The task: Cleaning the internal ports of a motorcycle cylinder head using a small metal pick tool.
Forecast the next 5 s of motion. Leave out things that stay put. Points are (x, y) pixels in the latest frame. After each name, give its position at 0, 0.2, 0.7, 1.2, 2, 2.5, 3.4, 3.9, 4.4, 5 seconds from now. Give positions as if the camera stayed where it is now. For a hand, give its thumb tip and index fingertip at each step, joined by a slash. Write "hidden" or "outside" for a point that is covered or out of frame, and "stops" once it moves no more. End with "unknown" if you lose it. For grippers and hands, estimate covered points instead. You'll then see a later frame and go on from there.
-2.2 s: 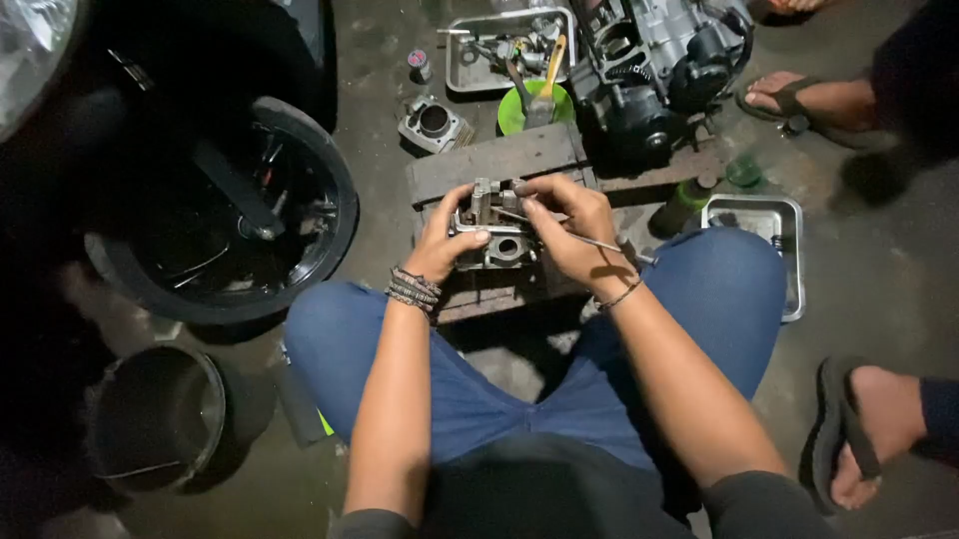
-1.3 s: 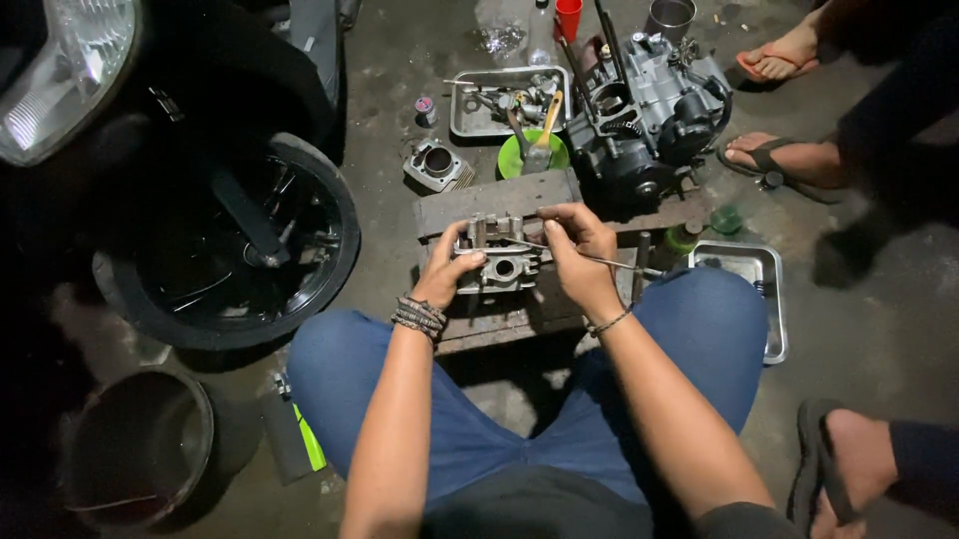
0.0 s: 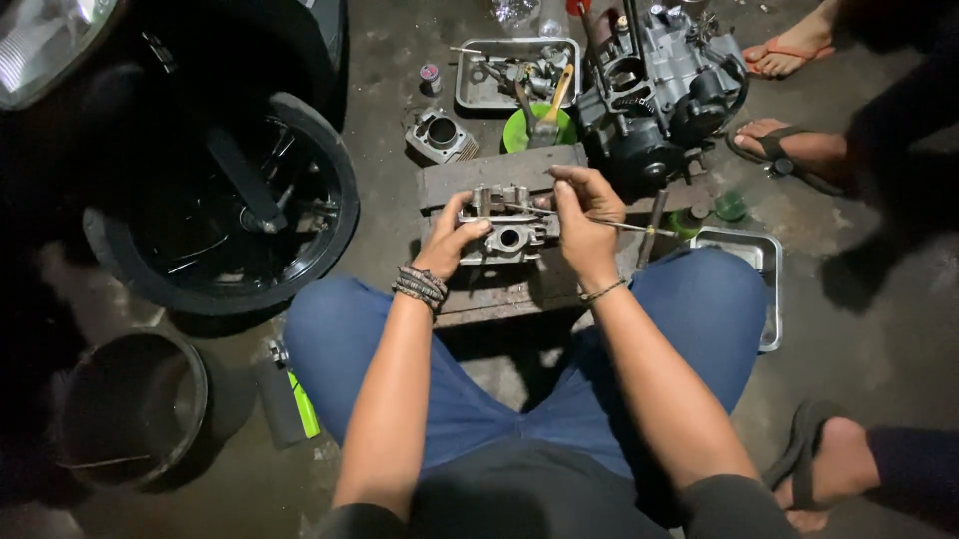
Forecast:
right hand: (561, 185)/(554, 171) (548, 185)/(542, 170) (552, 184)/(547, 167) (556, 183)/(548, 167) (566, 183)/(557, 168) (565, 184)/(557, 168) (554, 186)/(545, 173) (551, 187)/(543, 173) (542, 185)/(536, 172) (536, 185)/(527, 174)

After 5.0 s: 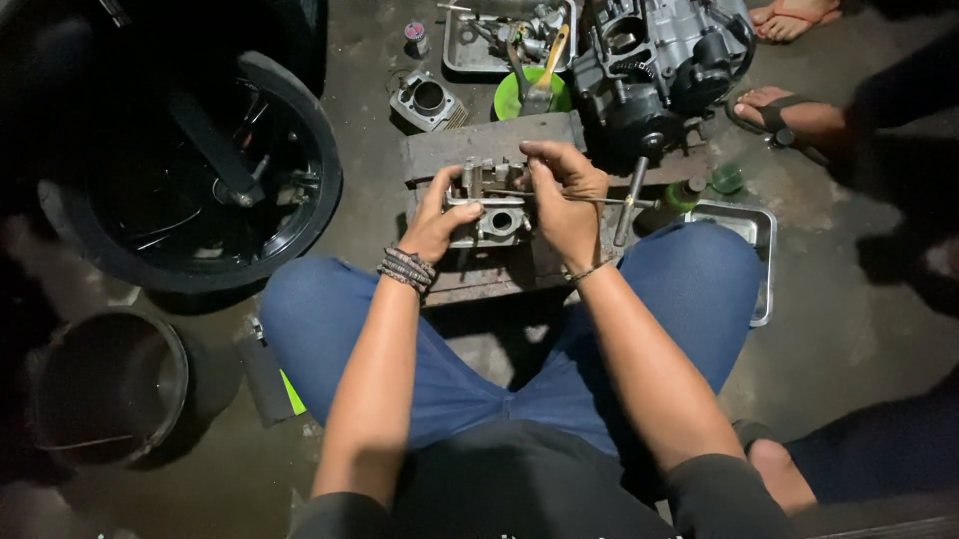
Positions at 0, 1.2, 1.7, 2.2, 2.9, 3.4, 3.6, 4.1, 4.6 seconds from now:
left hand: (483, 205)/(464, 164) (482, 205)/(463, 168) (463, 195)/(452, 173) (491, 211)/(477, 183) (471, 198)/(455, 166) (468, 202)/(452, 170) (475, 202)/(462, 171) (488, 206)/(459, 169) (489, 202)/(455, 169)

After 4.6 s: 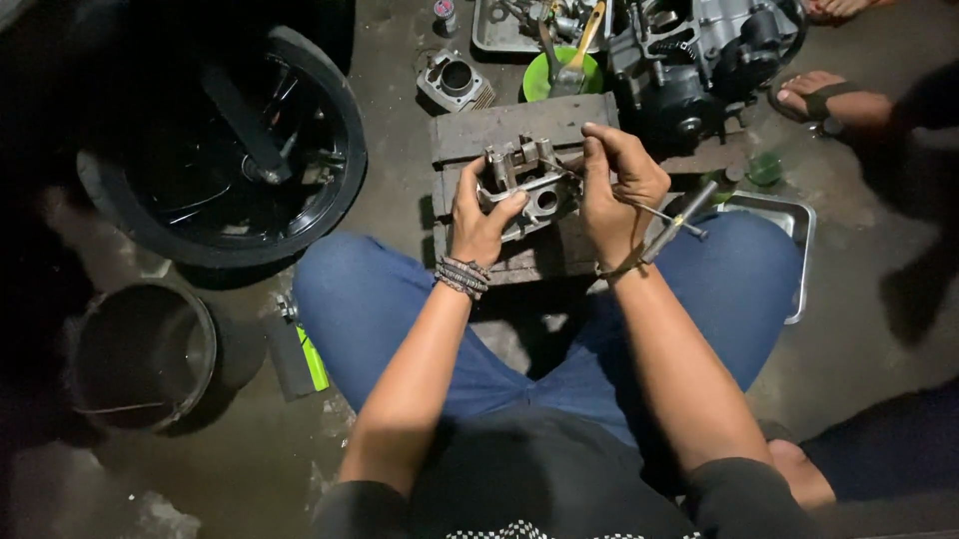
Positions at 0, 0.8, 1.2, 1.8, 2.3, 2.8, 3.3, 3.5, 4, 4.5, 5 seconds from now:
T-handle metal pick tool: (629, 202) (633, 192) (608, 213) (609, 185) (644, 191) (635, 148) (626, 126) (655, 152) (649, 164) (668, 185) (654, 188)
left hand: (529, 194)/(491, 157) (525, 196)/(493, 161) (530, 194)/(493, 160) (549, 219)/(501, 158) (552, 222)/(507, 160) (554, 226)/(509, 162) (548, 230)/(506, 164) (552, 231)/(509, 163) (550, 230)/(507, 166) (526, 241)/(504, 153) (518, 240)/(519, 166)
right hand: (592, 138)/(586, 125) (593, 133)/(584, 125) (565, 151)/(563, 142) (568, 142)/(560, 141) (606, 143)/(599, 139) (589, 116)/(577, 111) (578, 111)/(568, 107) (597, 119)/(586, 112) (600, 126)/(595, 121) (639, 133)/(618, 134) (606, 137)/(594, 140)

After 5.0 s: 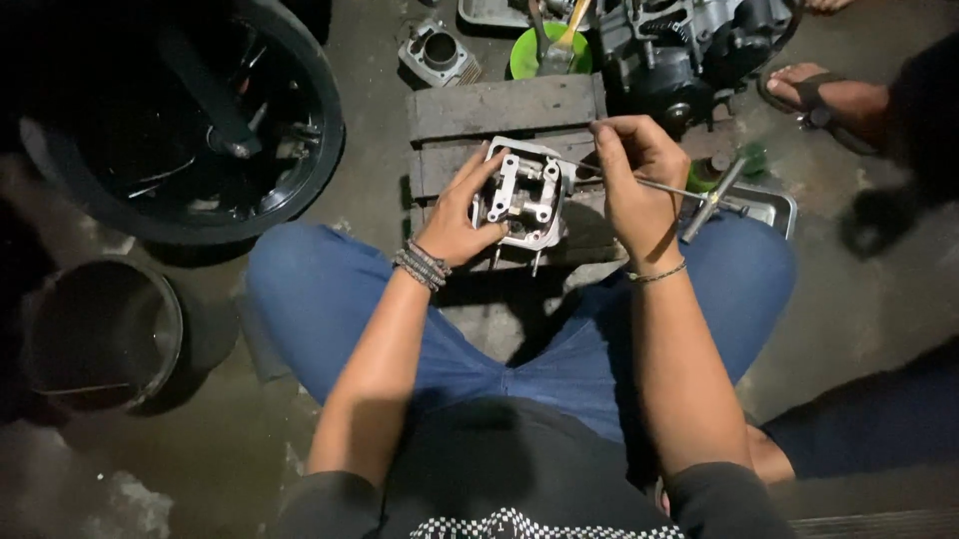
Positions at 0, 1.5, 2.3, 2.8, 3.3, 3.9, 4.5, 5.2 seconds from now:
silver cylinder head: (524, 196) (537, 184) (531, 195) (483, 174) stops
T-handle metal pick tool: (656, 186) (634, 172) (627, 170) (619, 191) (599, 237) (608, 236) (608, 224) (612, 219)
left hand: (507, 232)/(509, 153) (567, 222)/(541, 186) (557, 233)/(452, 151) (519, 214)/(411, 158) (520, 209)/(432, 156) (519, 206)/(431, 158) (523, 209)/(429, 160) (514, 214)/(430, 155)
right hand: (606, 127)/(592, 130) (615, 123)/(577, 132) (629, 125)/(579, 144) (609, 136)/(572, 132) (550, 177)/(541, 201) (550, 184)/(556, 217) (558, 173)/(573, 221) (557, 176)/(572, 223)

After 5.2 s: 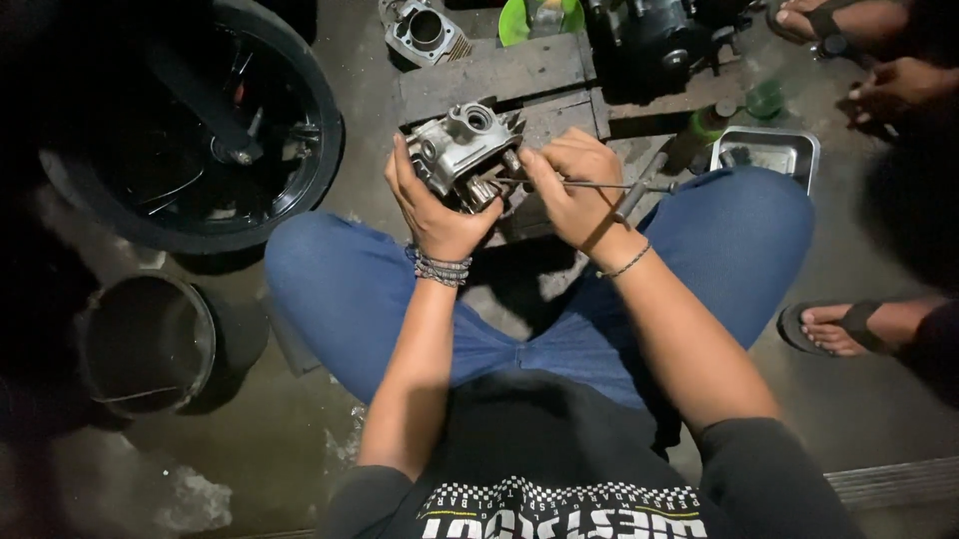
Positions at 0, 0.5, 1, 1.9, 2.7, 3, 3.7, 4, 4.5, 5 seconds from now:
T-handle metal pick tool: (590, 184) (589, 192) (582, 204) (585, 203) (589, 192) (584, 196) (579, 202) (585, 204) stops

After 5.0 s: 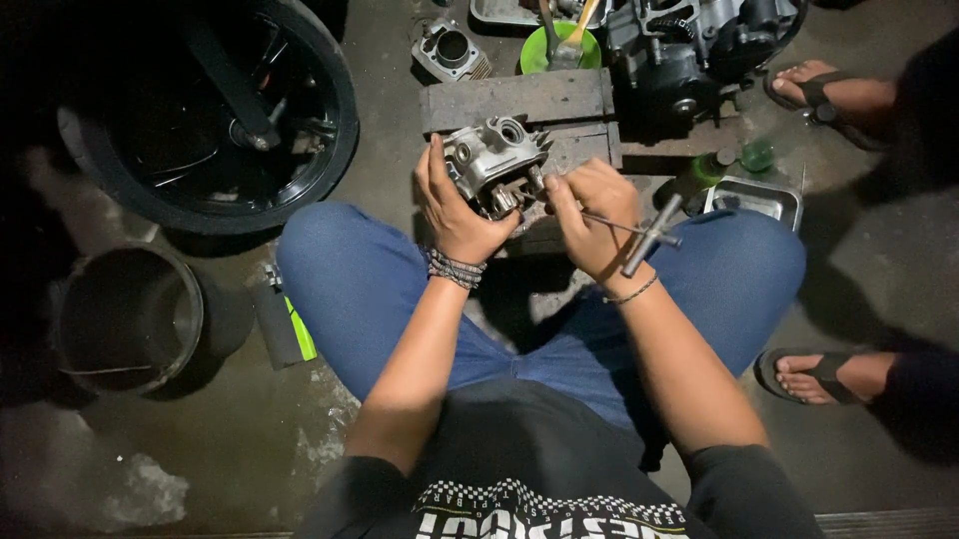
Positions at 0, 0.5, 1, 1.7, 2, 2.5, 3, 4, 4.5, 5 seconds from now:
T-handle metal pick tool: (608, 223) (611, 211) (606, 222) (602, 205) (596, 204) (606, 197) (605, 195) (606, 199) (603, 190) (611, 199)
right hand: (551, 172)/(560, 210) (562, 162)/(567, 202) (559, 163)/(569, 205) (557, 156)/(569, 199) (550, 157)/(565, 198) (560, 144)/(570, 191) (566, 148)/(579, 199) (562, 146)/(571, 202) (551, 158)/(564, 209) (559, 152)/(566, 202)

